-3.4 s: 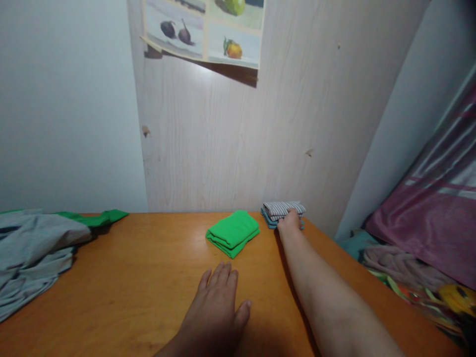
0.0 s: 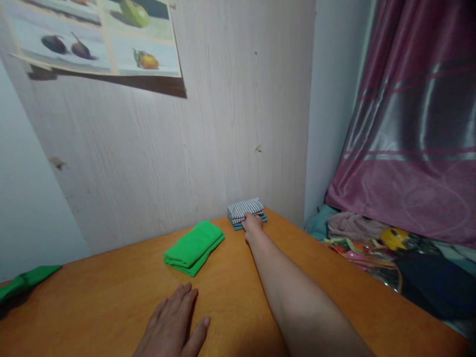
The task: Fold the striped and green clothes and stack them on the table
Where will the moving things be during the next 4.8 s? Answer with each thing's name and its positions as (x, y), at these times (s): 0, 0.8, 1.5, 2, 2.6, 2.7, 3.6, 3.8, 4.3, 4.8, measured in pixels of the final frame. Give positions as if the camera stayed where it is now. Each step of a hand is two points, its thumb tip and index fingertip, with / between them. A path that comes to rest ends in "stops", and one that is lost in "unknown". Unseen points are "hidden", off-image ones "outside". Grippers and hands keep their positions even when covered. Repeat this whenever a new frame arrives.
grey and white striped shirt: hidden (245, 210) (250, 205) (254, 229) (281, 257) (275, 267) (262, 327) (258, 338) outside outside
left hand: (203, 320)/(195, 293) (205, 320)/(196, 294) (207, 321)/(200, 294) (208, 321)/(202, 295) (210, 318)/(204, 295) (210, 318)/(204, 295) (205, 318)/(202, 314) (202, 322)/(201, 322) outside outside

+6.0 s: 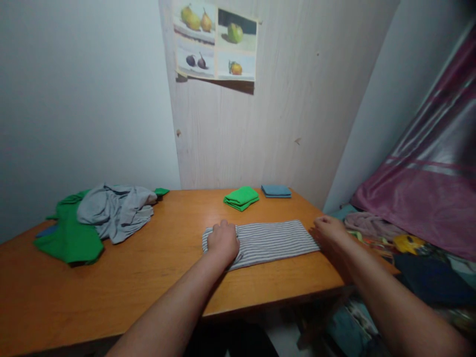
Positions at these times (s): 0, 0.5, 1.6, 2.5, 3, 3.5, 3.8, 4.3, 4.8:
grey and white striped shirt: (262, 242) (257, 245) (245, 247) (238, 250) (232, 233) (228, 235) (234, 234) stops
left hand: (232, 237)/(231, 233) (239, 235)/(228, 232) (213, 257)/(208, 239) (204, 240)/(189, 245) (203, 216)/(193, 220) (191, 220)/(188, 223) (187, 225)/(189, 225) (184, 222)/(189, 219) (170, 249)/(174, 249)
right hand: (312, 224)/(313, 228) (265, 230)/(263, 233) (273, 241)/(273, 227) (273, 229)/(281, 233) (252, 213)/(256, 215) (243, 208)/(245, 208) (271, 219)/(269, 217) (278, 219)/(275, 216) (295, 239)/(291, 238)

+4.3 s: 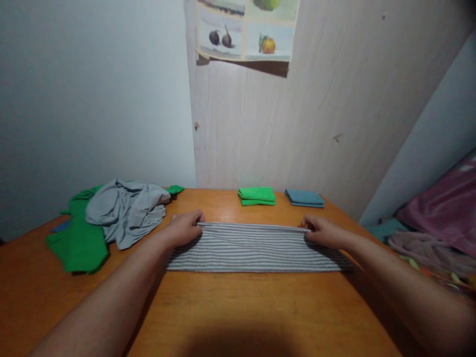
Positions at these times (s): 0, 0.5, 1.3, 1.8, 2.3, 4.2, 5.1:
grey and white striped shirt: (255, 248) (258, 255) (266, 308) (266, 293) (265, 280) (270, 318) (257, 283)
left hand: (197, 229)/(202, 225) (177, 269)/(181, 269) outside (164, 318)/(166, 313) (172, 263)/(167, 265) outside/(157, 345) unknown
right hand: (310, 236)/(305, 231) (339, 273)/(332, 269) outside/(367, 336) (382, 314)/(370, 306) unknown

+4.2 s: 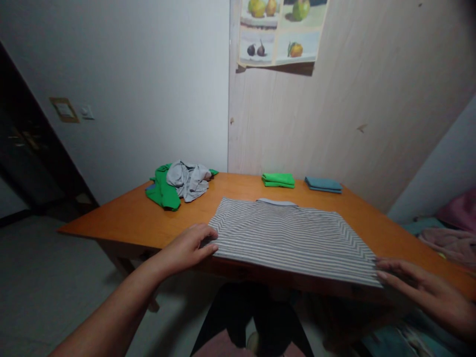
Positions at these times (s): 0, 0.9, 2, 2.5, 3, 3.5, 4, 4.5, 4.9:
grey and white striped shirt: (283, 236) (274, 240) (275, 221) (276, 219) (278, 227) (278, 223) stops
right hand: (383, 277)/(375, 268) (328, 220)/(329, 210) (312, 225)/(317, 228) (335, 254)/(338, 249) (367, 281)/(364, 280) (362, 261)/(366, 263) (364, 246)/(371, 256) unknown

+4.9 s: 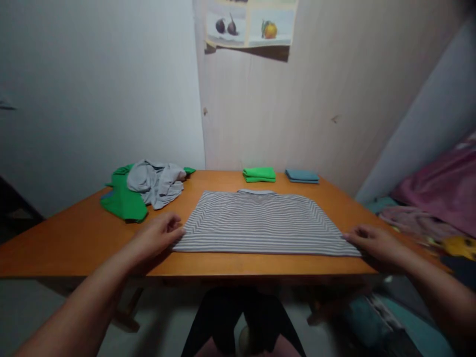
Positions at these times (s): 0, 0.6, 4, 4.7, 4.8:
grey and white striped shirt: (260, 223) (258, 223) (258, 202) (259, 197) (259, 197)

